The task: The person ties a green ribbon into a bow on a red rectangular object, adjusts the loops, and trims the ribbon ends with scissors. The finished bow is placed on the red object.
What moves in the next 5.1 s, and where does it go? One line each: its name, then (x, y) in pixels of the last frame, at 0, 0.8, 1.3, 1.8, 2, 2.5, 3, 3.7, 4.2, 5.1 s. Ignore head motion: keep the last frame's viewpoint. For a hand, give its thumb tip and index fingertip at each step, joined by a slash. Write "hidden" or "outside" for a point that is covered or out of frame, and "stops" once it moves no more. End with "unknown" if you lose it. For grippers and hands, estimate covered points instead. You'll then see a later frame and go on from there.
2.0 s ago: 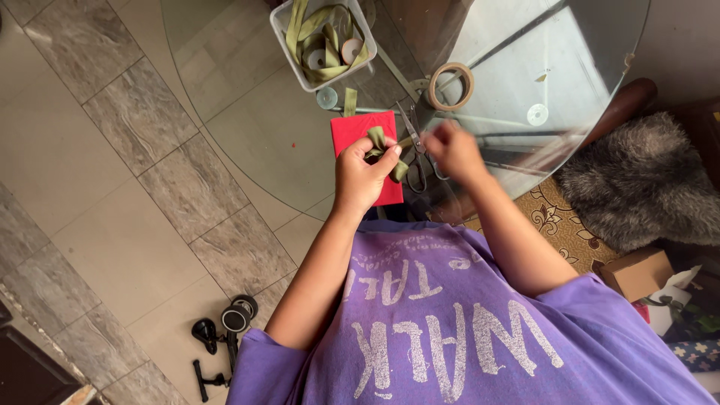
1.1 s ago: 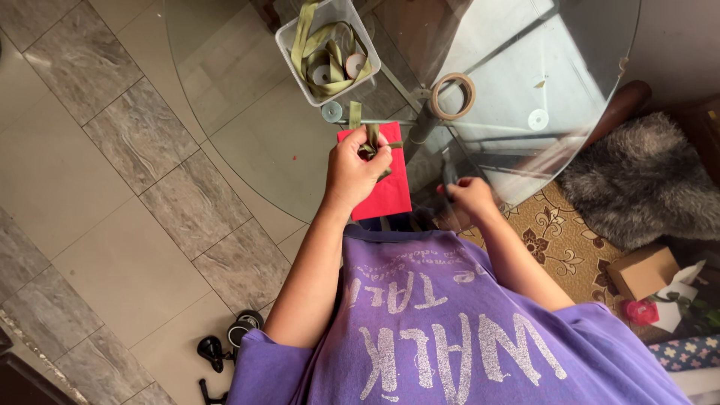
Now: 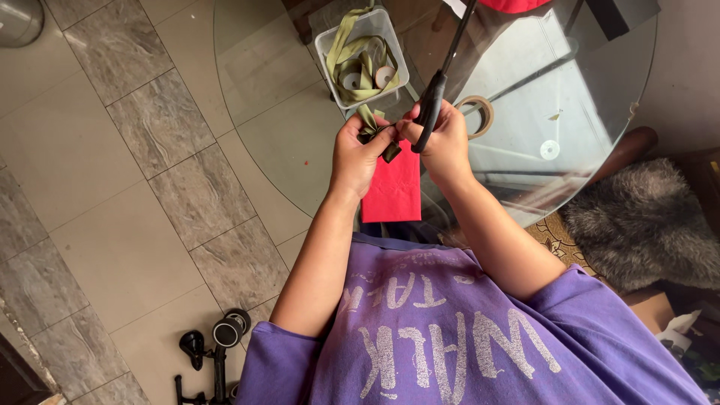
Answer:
green ribbon bow: (377, 133) (351, 115) (355, 114) (357, 115) (358, 115) (379, 147) (394, 174) (394, 165) (391, 165) (362, 145)
black-handled scissors: (440, 79) (400, 163) (402, 161) (405, 162) (405, 161) (435, 145) (457, 109) (477, 105) (480, 106) (405, 168)
left hand: (392, 129)/(386, 125) (362, 109)/(355, 104) (367, 111)/(361, 104) (371, 114)/(363, 107) (372, 114)/(365, 105) (396, 163)/(393, 153) (410, 170)/(413, 172) (409, 160)/(405, 160) (411, 161)/(408, 159) (357, 123)/(358, 120)
right hand: (403, 123)/(414, 118) (403, 191)/(409, 197) (405, 189)/(409, 195) (405, 191)/(413, 194) (407, 190)/(414, 193) (415, 171)/(422, 171) (418, 163)/(428, 153) (421, 160)/(437, 152) (419, 159)/(438, 151) (405, 201)/(415, 198)

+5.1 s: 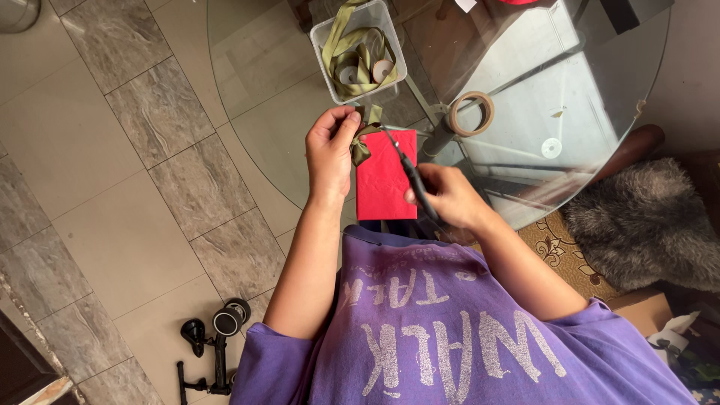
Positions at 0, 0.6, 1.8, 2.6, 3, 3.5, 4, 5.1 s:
green ribbon bow: (360, 137) (360, 140) (396, 144) (413, 140) (406, 146) (402, 150) (407, 156) (402, 140)
black-handled scissors: (404, 161) (399, 166) (430, 127) (428, 105) stops
left hand: (354, 115)/(355, 112) (358, 116)/(359, 116) (395, 150)/(388, 111) (386, 154)/(375, 124) (399, 157)/(390, 138) (407, 156)/(400, 140) (398, 167)/(404, 138) (394, 151)/(385, 140)
right hand: (404, 194)/(414, 191) (402, 200)/(416, 195) (436, 165)/(454, 158) (426, 143)/(428, 136) (419, 149)/(420, 143) (416, 153)/(417, 146) (420, 170)/(407, 135) (412, 145)/(411, 147)

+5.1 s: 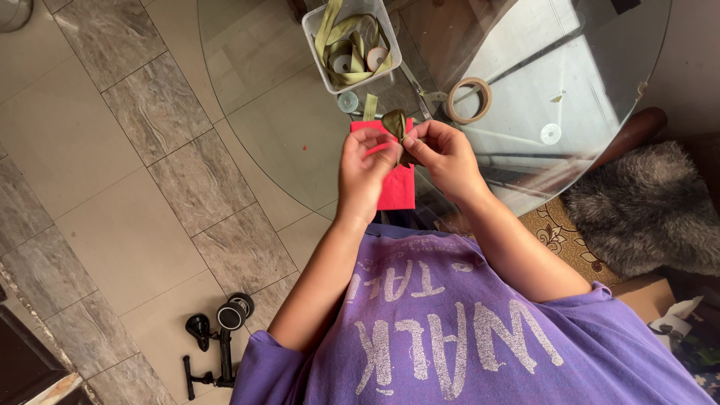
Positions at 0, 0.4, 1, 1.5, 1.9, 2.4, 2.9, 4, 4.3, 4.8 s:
green ribbon bow: (398, 134) (396, 140) (402, 142) (405, 143) (411, 143) (417, 145) (408, 148) (401, 142) (398, 145) (410, 147)
left hand: (390, 145)/(381, 135) (396, 152)/(393, 146) (393, 146)/(395, 145) (396, 150)/(395, 152) (397, 152)/(397, 154) (398, 157)/(398, 161) (399, 160)/(394, 152) (390, 150)/(381, 152) (386, 162)/(384, 156) (388, 169)/(392, 163)
right hand: (408, 139)/(407, 141) (406, 143)/(405, 145) (403, 154)/(411, 133) (402, 158)/(422, 129) (408, 154)/(429, 131) (421, 150)/(441, 131) (420, 143)/(435, 127) (403, 148)/(405, 154) (401, 152)/(405, 159) (409, 152)/(408, 157)

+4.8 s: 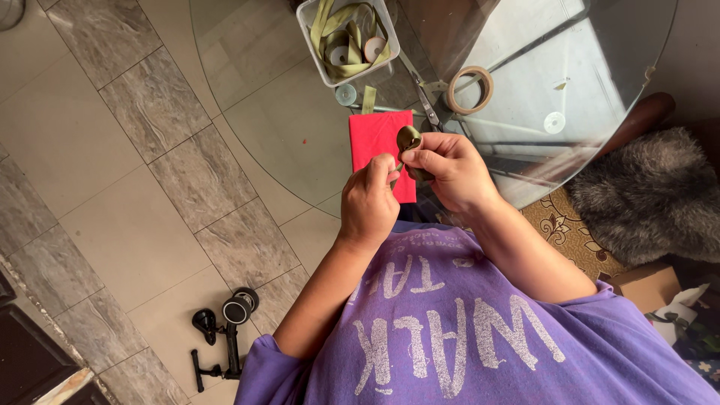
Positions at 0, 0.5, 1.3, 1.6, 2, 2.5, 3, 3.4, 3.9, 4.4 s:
green ribbon bow: (408, 150) (399, 152) (392, 152) (398, 154) (399, 152) (400, 153) (400, 158) (400, 158) (392, 146) (393, 140)
left hand: (387, 172)/(391, 166) (402, 163)/(389, 152) (390, 158)/(391, 153) (398, 161)/(391, 162) (400, 166)/(393, 162) (399, 167)/(397, 164) (395, 165)/(392, 149) (395, 163)/(395, 149) (392, 147)/(386, 135) (389, 146)/(382, 134)
right hand: (408, 155)/(406, 160) (410, 146)/(397, 148) (440, 121)/(419, 125) (409, 161)/(402, 143) (403, 154)/(402, 155) (403, 149)/(401, 152) (409, 149)/(406, 141) (421, 125)/(418, 124) (403, 140)/(398, 130) (398, 136)/(400, 132)

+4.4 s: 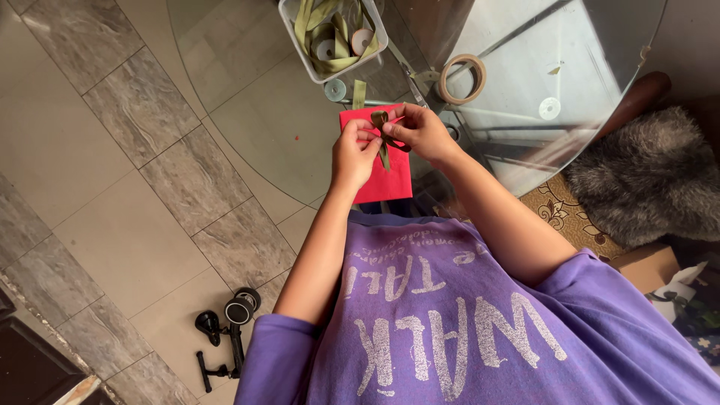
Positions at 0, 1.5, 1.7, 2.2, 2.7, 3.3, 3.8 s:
green ribbon bow: (384, 133) (395, 131) (394, 132) (392, 130) (393, 130) (393, 127) (395, 123)
left hand: (380, 139)/(372, 126) (389, 129)/(386, 129) (387, 129)/(384, 130) (387, 134)/(374, 121) (388, 135)/(387, 133) (392, 126)/(389, 126) (390, 125)/(386, 124)
right hand: (389, 128)/(390, 124) (396, 129)/(403, 121) (397, 131)/(402, 122) (397, 130)/(395, 124) (396, 131)/(397, 122) (396, 133)/(403, 114) (400, 118)/(399, 118)

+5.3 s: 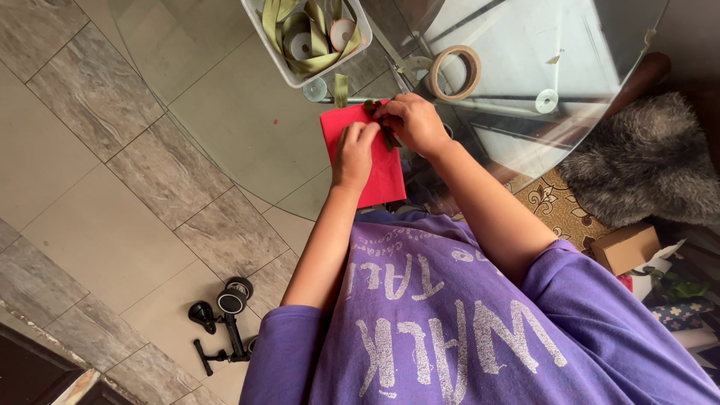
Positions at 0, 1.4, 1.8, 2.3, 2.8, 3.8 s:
left hand: (369, 137)/(376, 125) (385, 169)/(388, 140) (384, 166)/(384, 137) (383, 156)/(384, 133) (368, 108)/(363, 95) (370, 109)/(363, 96)
right hand: (386, 123)/(380, 117) (392, 115)/(379, 115) (386, 141)/(380, 109) (394, 153)/(380, 111) (397, 152)/(377, 108) (407, 123)/(406, 104)

